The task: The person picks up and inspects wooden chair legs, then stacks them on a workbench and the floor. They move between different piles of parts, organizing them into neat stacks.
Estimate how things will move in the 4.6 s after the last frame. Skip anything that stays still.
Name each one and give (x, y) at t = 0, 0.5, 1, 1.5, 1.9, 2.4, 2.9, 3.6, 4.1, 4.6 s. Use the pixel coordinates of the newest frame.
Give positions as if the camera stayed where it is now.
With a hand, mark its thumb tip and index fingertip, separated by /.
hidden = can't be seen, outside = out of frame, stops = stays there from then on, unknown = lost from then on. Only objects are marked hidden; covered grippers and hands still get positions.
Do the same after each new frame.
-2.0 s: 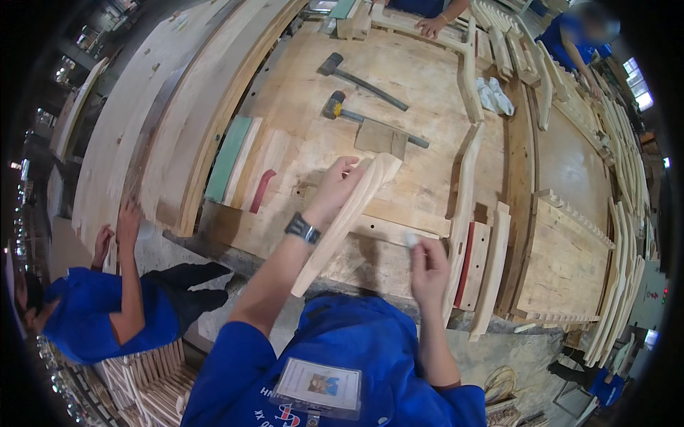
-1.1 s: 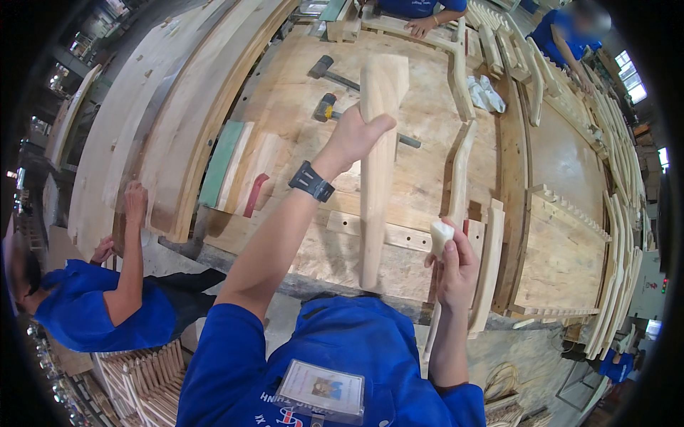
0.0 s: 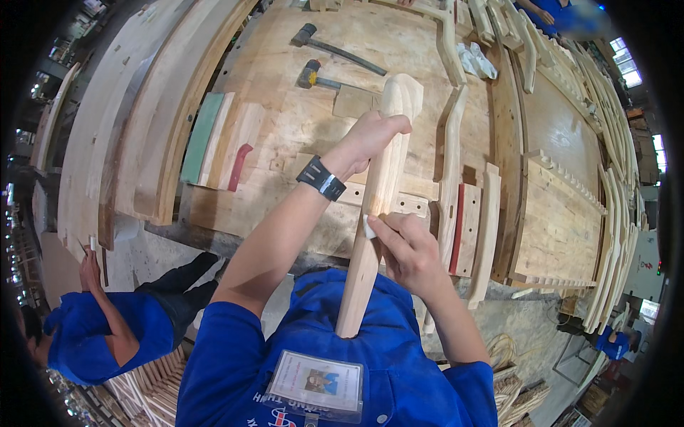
small white cloth wad: (369, 227) (408, 216) (362, 252) (372, 222) (365, 219) (357, 245) (352, 259) (351, 265) (355, 232) (368, 193)
left hand: (411, 124)/(409, 129) (402, 115)/(404, 125) (391, 116)/(393, 123) (405, 118)/(407, 124) (406, 120)/(408, 129) (403, 122)/(404, 130) (402, 136)/(400, 139) (406, 125)/(407, 130) (411, 127)/(409, 133) (415, 122)/(414, 126)
right hand: (382, 243)/(374, 218) (412, 229)/(407, 213) (378, 262)/(368, 248) (382, 221)/(389, 211) (375, 228)/(376, 210) (371, 252)/(365, 239) (365, 268)/(357, 253) (361, 272)/(360, 261) (365, 240)/(366, 230) (379, 200)/(386, 189)

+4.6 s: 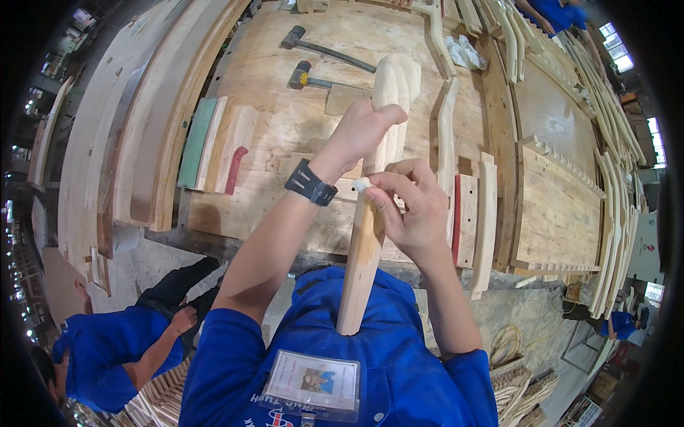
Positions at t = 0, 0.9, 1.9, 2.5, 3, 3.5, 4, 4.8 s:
short tapered wooden chair leg: (372, 203) (363, 195) (358, 195) (341, 196) (322, 192) (196, 291) (212, 367) (193, 350)
small white cloth wad: (361, 186) (341, 257) (344, 230) (420, 187) (315, 224) (223, 257) (166, 278) hidden
left hand: (404, 113)/(404, 118) (382, 121)/(385, 127) (377, 118)/(378, 123) (352, 122)/(358, 129) (302, 134)/(320, 122) (198, 297)/(182, 258) (222, 378)/(213, 363) (198, 360)/(195, 345)
right hand: (373, 191)/(378, 180) (353, 260)/(350, 251) (353, 237)/(352, 229) (431, 186)/(419, 183) (368, 180)/(363, 181) (228, 251)/(225, 238) (167, 279)/(161, 272) (223, 303)/(224, 293)

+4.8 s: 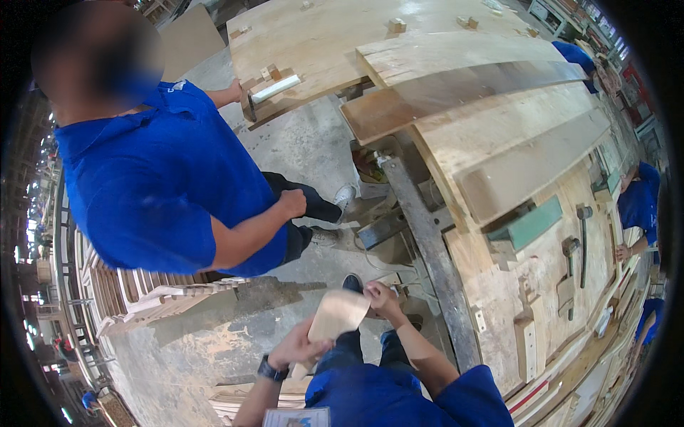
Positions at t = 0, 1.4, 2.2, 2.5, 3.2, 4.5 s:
short tapered wooden chair leg: (329, 323) (505, 287) (484, 284) (478, 279) (477, 286) (477, 290)
left hand: (330, 342)/(332, 318) (501, 302)/(501, 282) (476, 302)/(477, 278) (469, 300)/(463, 277) (462, 311)/(456, 291) (460, 319)/(455, 295)
right hand: (362, 290)/(367, 282) (517, 337)/(549, 319) (515, 349)/(541, 331) (514, 346)/(539, 328) (515, 349)/(540, 331) (516, 348)/(542, 333)

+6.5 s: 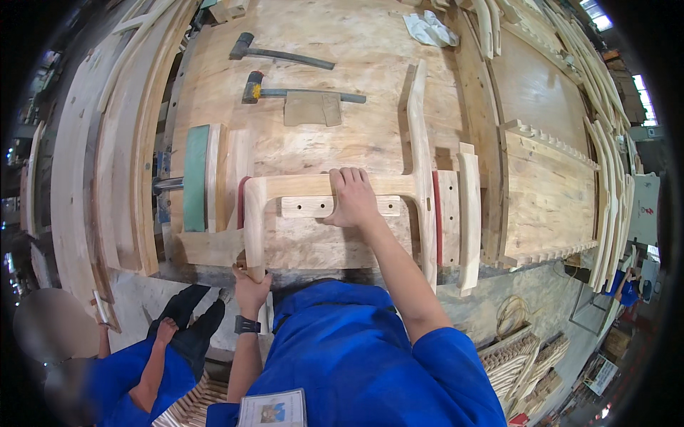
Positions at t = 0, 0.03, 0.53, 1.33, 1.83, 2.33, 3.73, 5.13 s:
short tapered wooden chair leg: (254, 233) (255, 232) (249, 238) (260, 254) (250, 259) (250, 241) (245, 247) (113, 305)
straight wooden cross rail: (333, 185) (334, 184) (335, 192) (319, 174) (338, 194) (339, 192) (333, 173) (98, 202)
long curved wooden chair leg: (423, 184) (423, 184) (423, 184) (423, 184) (423, 184) (423, 184) (424, 170) (133, 133)
left hand: (268, 276)/(233, 265) (269, 276)/(233, 267) (264, 280)/(243, 278) (272, 289)/(258, 289) (269, 299)/(256, 293) (265, 284)/(250, 278) (260, 303)/(244, 297) (141, 331)/(141, 333)
right hand: (326, 216)/(336, 173) (326, 217)/(336, 173) (326, 217)/(330, 171) (334, 223)/(338, 179) (329, 229)/(333, 183) (326, 221)/(331, 175) (417, 287)/(420, 287) (212, 243)/(217, 242)

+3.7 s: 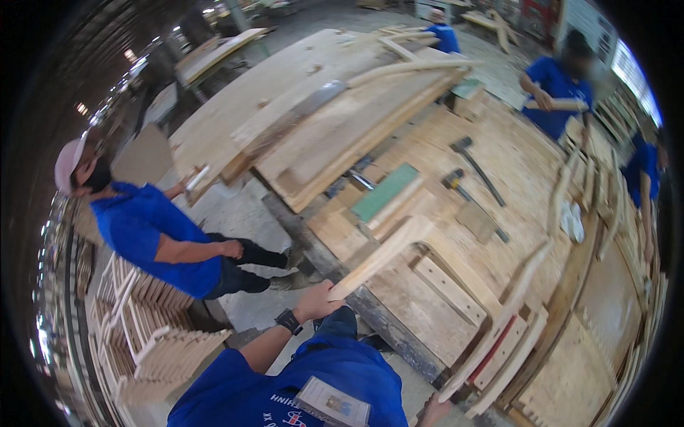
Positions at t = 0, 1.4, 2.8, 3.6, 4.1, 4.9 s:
short tapered wooden chair leg: (374, 262) (225, 188) (228, 173) (220, 177) stops
straight wooden cross rail: (462, 269) (272, 127) (274, 124) (260, 124) stops
long curved wooden chair leg: (507, 315) (365, 124) (336, 126) (312, 126) stops
left hand: (342, 303)/(333, 290) (223, 224)/(219, 225) (225, 202)/(221, 206) (278, 247)/(287, 252) (292, 266)/(299, 273) (305, 284)/(312, 293)
right hand: (436, 393)/(436, 395) (364, 237)/(369, 240) (355, 195)/(363, 198) (282, 263)/(285, 257) (285, 276)/(292, 274) (299, 294)/(305, 292)

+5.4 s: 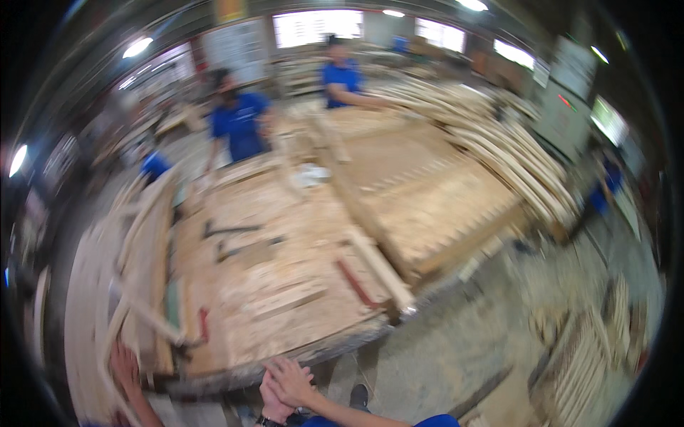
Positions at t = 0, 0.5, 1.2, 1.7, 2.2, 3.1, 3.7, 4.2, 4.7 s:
long curved wooden chair leg: hidden hidden hidden hidden (518, 176) (518, 176) (518, 176) (517, 171) (491, 164)
long curved wooden chair leg: hidden hidden hidden hidden (525, 171) (525, 171) (522, 169) (521, 166) (508, 158)
left hand: (265, 367)/(284, 353) (400, 361)/(410, 358) (376, 416)/(393, 379) outside/(487, 397) (495, 367)/(493, 354) (542, 272)/(539, 271) (542, 223)/(535, 227) (548, 220)/(543, 218) (532, 226)/(521, 223)
right hand: (270, 379)/(268, 360) (413, 359)/(418, 346) (396, 370)/(370, 351) (486, 383)/(446, 372) (563, 349)/(545, 342) (567, 263)/(564, 262) (555, 215)/(554, 206) (557, 214)/(555, 211) (554, 217)/(549, 203)

